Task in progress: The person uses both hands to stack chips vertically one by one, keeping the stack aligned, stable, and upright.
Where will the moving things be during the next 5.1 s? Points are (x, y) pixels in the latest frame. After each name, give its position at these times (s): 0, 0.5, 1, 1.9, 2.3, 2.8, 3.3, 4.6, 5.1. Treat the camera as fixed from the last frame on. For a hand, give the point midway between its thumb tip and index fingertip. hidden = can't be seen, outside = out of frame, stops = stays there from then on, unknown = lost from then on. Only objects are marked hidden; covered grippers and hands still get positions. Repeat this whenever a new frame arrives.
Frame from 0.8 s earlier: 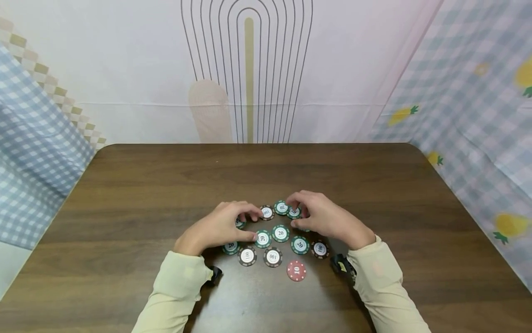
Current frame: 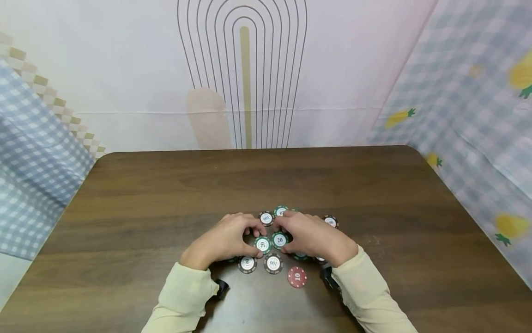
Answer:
green poker chip: (279, 240) (280, 241) (280, 234) (269, 236) (266, 237) stops
left hand: (265, 246) (264, 245) (266, 240) (262, 235) (262, 235) (265, 237) stops
right hand: (279, 242) (284, 243) (281, 235) (270, 237) (267, 238) (267, 237) (283, 218) stops

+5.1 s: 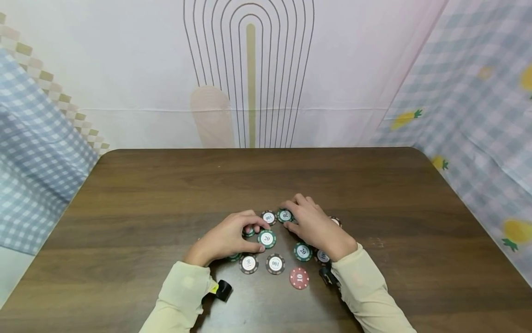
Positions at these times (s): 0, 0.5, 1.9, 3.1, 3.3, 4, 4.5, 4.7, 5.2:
green poker chip: (284, 216) (291, 218) (290, 227) (275, 236) (273, 236) (268, 237) stops
right hand: (284, 216) (292, 220) (289, 228) (277, 236) (276, 238) (271, 238) (269, 239) (272, 234) (295, 216)

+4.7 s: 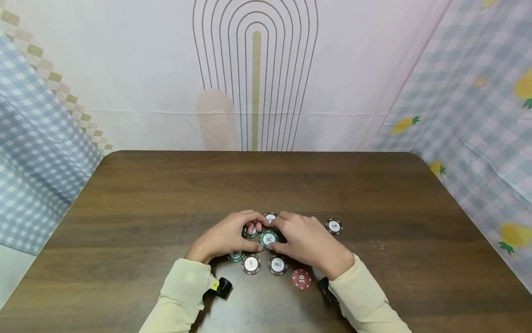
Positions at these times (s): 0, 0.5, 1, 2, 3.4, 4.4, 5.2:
green poker chip: hidden (300, 226) (299, 225) (298, 222) (278, 234) (270, 239) (269, 239)
right hand: (274, 236) (296, 218) (302, 224) (300, 224) (277, 235) (269, 239) (270, 237)

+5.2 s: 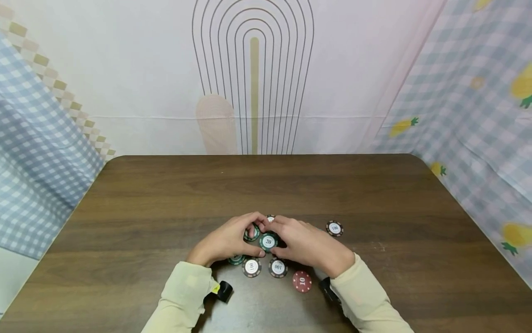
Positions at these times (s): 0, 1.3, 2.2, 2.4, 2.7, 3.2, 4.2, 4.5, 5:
green poker chip: hidden (316, 236) (315, 236) (315, 235) (315, 235) (313, 229) (286, 239) (280, 239) (274, 239)
right hand: (270, 239) (316, 229) (319, 236) (318, 237) (316, 238) (314, 233) (287, 241) (283, 241) (276, 240)

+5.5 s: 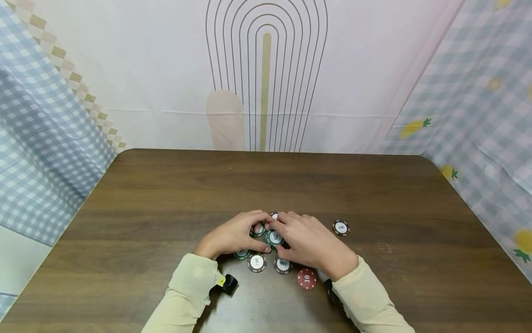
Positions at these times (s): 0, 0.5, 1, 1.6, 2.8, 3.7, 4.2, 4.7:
black poker chip: (341, 228) (341, 228) (341, 228) hidden (340, 226) (338, 225) (335, 222) (327, 217)
right hand: (275, 233) (274, 237) (273, 236) (291, 227) (337, 220) (339, 224) (335, 219) (325, 220)

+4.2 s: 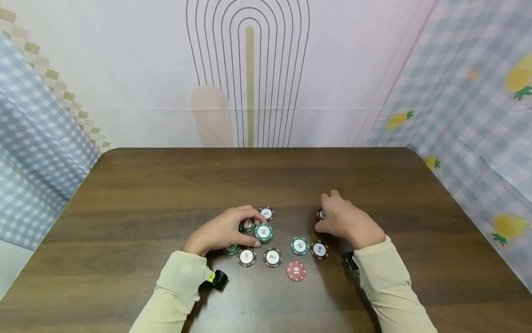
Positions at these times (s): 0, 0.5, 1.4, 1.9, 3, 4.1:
black poker chip: (322, 215) (314, 210) (293, 215) (285, 218) (266, 230) (264, 232)
right hand: (324, 212) (314, 213) (292, 219) (284, 221) (263, 227) (264, 232)

